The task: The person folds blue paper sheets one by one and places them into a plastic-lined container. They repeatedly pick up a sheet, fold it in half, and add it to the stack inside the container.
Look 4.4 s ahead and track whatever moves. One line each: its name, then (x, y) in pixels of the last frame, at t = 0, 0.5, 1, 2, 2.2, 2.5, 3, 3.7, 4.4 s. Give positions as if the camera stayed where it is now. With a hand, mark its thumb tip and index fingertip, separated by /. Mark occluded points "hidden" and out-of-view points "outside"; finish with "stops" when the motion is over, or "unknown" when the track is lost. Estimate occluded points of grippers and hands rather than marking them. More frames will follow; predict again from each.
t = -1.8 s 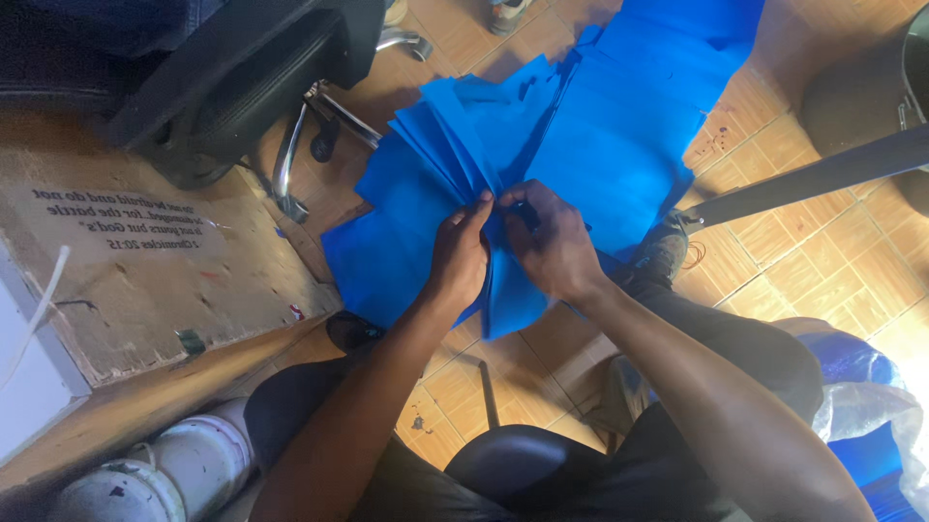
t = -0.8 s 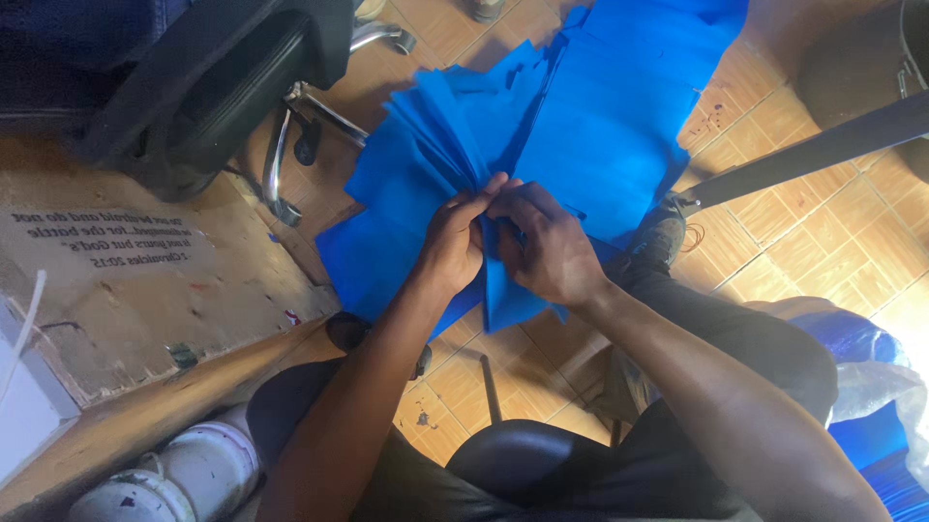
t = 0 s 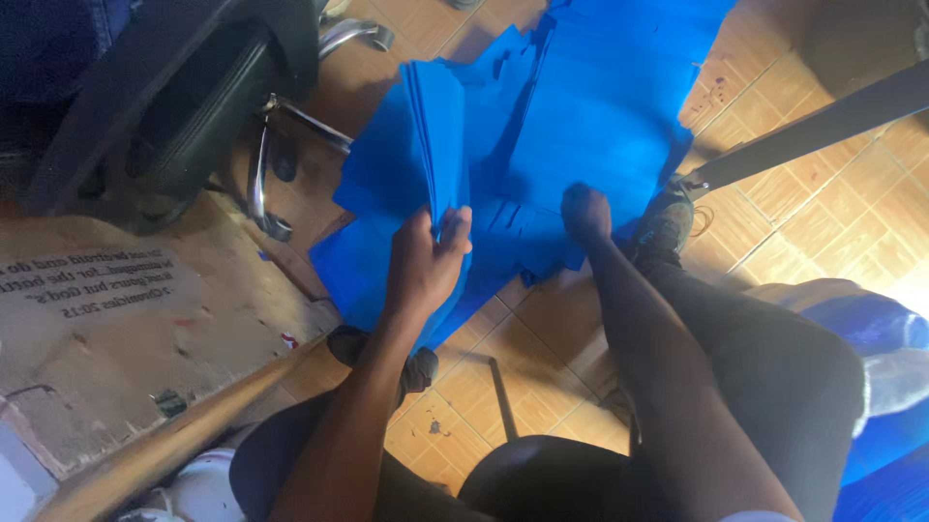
bunch of blue sheets: (443, 210) (439, 215) (444, 221) (488, 298) (484, 291) (487, 266) (484, 253) (477, 261) (444, 256)
blue sheet: (598, 123) (598, 123) (590, 131) (543, 400) (525, 386) (511, 330) hidden hidden hidden
left hand: (467, 214)/(462, 231) (474, 221)/(470, 228) (470, 228)/(469, 234) (487, 281)/(511, 274) (484, 267)/(506, 265) (482, 243)/(499, 243) (488, 224)/(497, 216) (483, 234)/(492, 238) (448, 230)/(474, 237)
right hand: (568, 201)/(566, 200) (567, 219)/(565, 215) (565, 215)/(563, 218) (532, 297)/(525, 280) (506, 299)/(499, 270) (499, 261)/(493, 237) (500, 251)/(483, 241) (481, 278)/(466, 272) (576, 222)/(575, 213)

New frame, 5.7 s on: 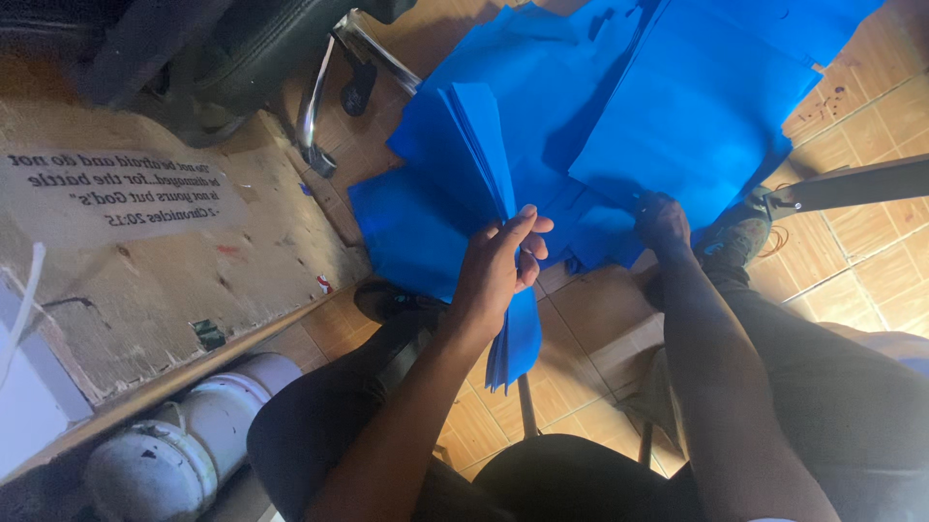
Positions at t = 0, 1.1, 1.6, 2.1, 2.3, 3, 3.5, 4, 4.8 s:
bunch of blue sheets: (508, 232) (538, 248) (556, 235) (579, 243) (577, 246) (563, 243) (552, 234) (535, 220) (525, 224)
blue sheet: (682, 116) (678, 351) (659, 333) (684, 318) hidden hidden hidden hidden hidden
blue sheet: hidden hidden (702, 122) (702, 122) (702, 122) (702, 122) (702, 122) (702, 122) (659, 163)
left hand: (512, 215)/(538, 223) (553, 209)/(574, 206) (578, 212)/(593, 207) (583, 210)/(590, 206) (570, 210)/(576, 209) (579, 213)/(582, 241) (560, 194)/(589, 230) (555, 202)/(563, 241) (558, 210)/(563, 226)
right hand: (641, 211)/(640, 208) (651, 269)/(683, 218) (614, 222)/(613, 196) (609, 253)/(613, 222) (599, 261)/(594, 240) (545, 300)/(566, 276) (629, 198)/(634, 196) (637, 228)/(638, 222) (598, 199)/(604, 201)

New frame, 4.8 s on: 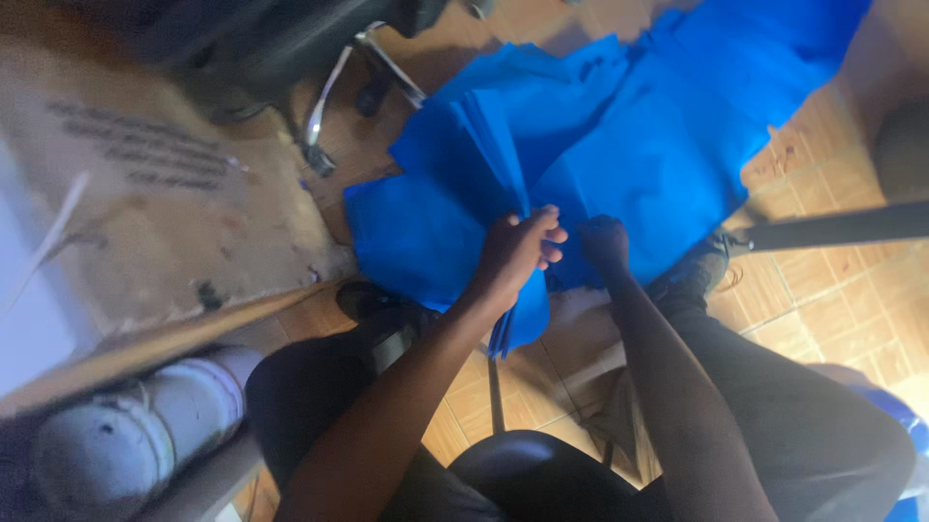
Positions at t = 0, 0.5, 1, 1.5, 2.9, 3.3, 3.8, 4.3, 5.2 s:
bunch of blue sheets: (520, 220) (538, 234) (548, 240) (548, 235) (561, 239) (543, 216) (536, 216) stops
blue sheet: (639, 188) (609, 239) (581, 249) (593, 234) hidden hidden hidden hidden hidden
left hand: (551, 209)/(554, 226) (552, 209)/(577, 215) (577, 220)/(588, 218) (565, 220)/(564, 221) (570, 202)/(595, 207) (550, 200)/(579, 205) (535, 199)/(567, 202) (530, 193)/(561, 198) (537, 191)/(567, 202)
right hand: (582, 219)/(587, 222) (624, 225)/(636, 226) (600, 223)/(598, 215) (586, 238)/(584, 213) (598, 211)/(595, 202) (612, 232)/(619, 219) (614, 230)/(609, 227) (608, 219)/(613, 225) (607, 230)/(609, 223)

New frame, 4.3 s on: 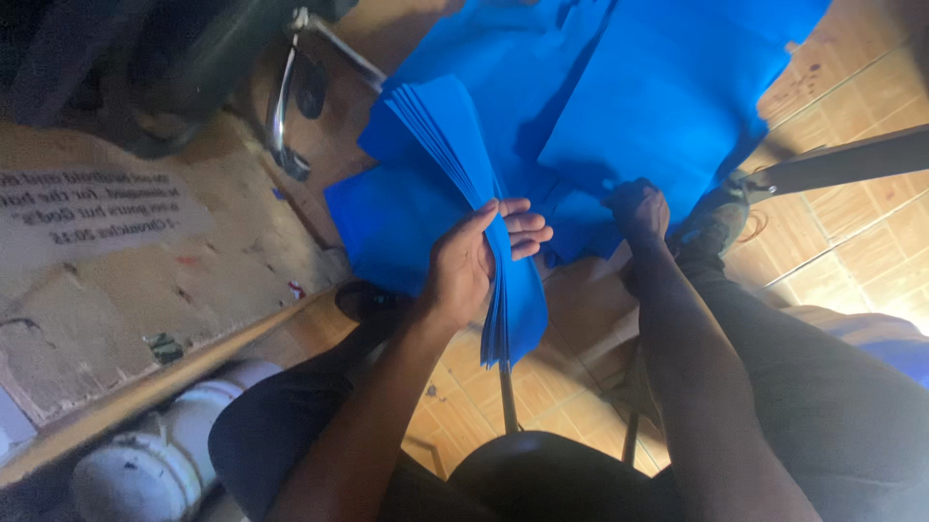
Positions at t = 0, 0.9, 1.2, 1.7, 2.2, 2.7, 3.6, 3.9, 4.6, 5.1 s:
bunch of blue sheets: (495, 225) (500, 220) (497, 224) (495, 224) (498, 221) (501, 225) (502, 230) (539, 254) (534, 251) (528, 243)
blue sheet: (653, 99) (653, 99) (653, 99) (653, 99) (653, 99) (641, 106) (605, 230) (558, 324) hidden hidden
left hand: (490, 201)/(529, 199) (498, 197)/(536, 202) (494, 202)/(533, 207) (491, 206)/(530, 209) (495, 204)/(534, 210) (503, 206)/(536, 212) (530, 220)/(536, 208) (569, 232)/(576, 225) (547, 211)/(556, 203) (551, 222)/(562, 218)
right hand: (607, 189)/(613, 195) (608, 199)/(610, 191) (612, 184)/(610, 188) (607, 186)/(611, 187) (607, 195)/(614, 193) (610, 201)/(623, 206) (664, 201)/(653, 197) (589, 263)/(582, 234) (551, 285)/(530, 258) (602, 221)/(588, 224)

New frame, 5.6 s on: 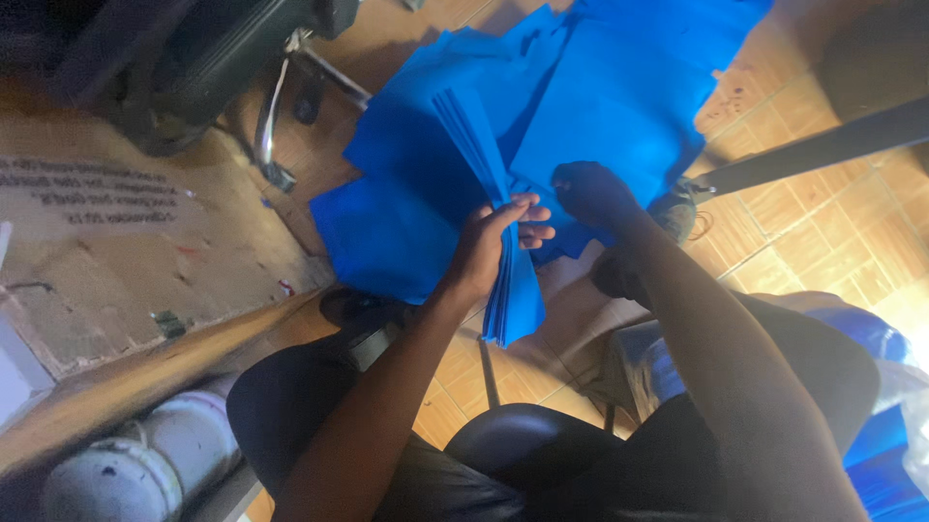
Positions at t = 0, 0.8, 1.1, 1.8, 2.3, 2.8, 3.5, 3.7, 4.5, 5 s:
bunch of blue sheets: (507, 215) (493, 214) (488, 215) (512, 230) (511, 219) (516, 218) (500, 223) (497, 215) stops
blue sheet: (613, 116) (605, 115) (610, 115) (584, 233) (522, 227) (541, 219) hidden hidden hidden hidden
left hand: (524, 201)/(536, 201) (504, 205)/(517, 197) (493, 201)/(509, 196) (528, 205)/(544, 194) (522, 184)/(534, 178) (514, 178)/(535, 179) (494, 181)/(512, 186) (495, 178)/(520, 192) (505, 200)/(514, 193) (498, 205)/(512, 199)
right hand: (558, 184)/(553, 177) (573, 212)/(571, 210) (570, 197)/(575, 202) (609, 150)/(615, 177) (527, 194)/(533, 165) (527, 213)/(519, 192) (513, 235)/(508, 227) (541, 197)/(537, 187) (570, 199)/(569, 194) (563, 211)/(583, 201)

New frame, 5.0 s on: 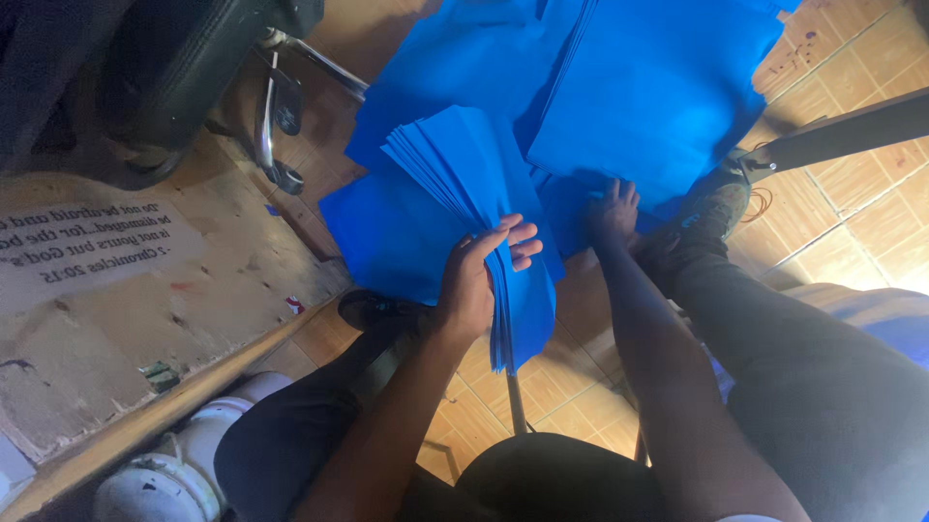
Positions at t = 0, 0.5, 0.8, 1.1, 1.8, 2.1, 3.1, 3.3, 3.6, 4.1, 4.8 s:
bunch of blue sheets: (496, 239) (501, 238) (501, 236) (500, 241) (488, 252) (491, 293) (513, 295) (509, 285) (506, 292) (497, 281) (477, 265)
blue sheet: (646, 90) (646, 90) (646, 90) (638, 101) (614, 216) (560, 478) outside (457, 507) hidden hidden hidden
left hand: (502, 225)/(520, 214) (506, 228)/(523, 218) (508, 229)/(524, 217) (506, 232)/(527, 221) (490, 234)/(497, 220) (497, 273)/(506, 252) (519, 249)/(519, 231) (521, 246)/(530, 233) (503, 245)/(519, 235) (486, 239)/(509, 236) (473, 241)/(517, 257)
right hand: (590, 197)/(613, 185) (601, 202)/(606, 199) (609, 181)/(598, 184) (607, 187)/(604, 198) (590, 192)/(598, 186) (586, 257)/(586, 259) (518, 304)/(529, 299) (510, 304)/(515, 288) (525, 316)/(505, 291) (514, 328)/(500, 298) (601, 195)/(603, 196)

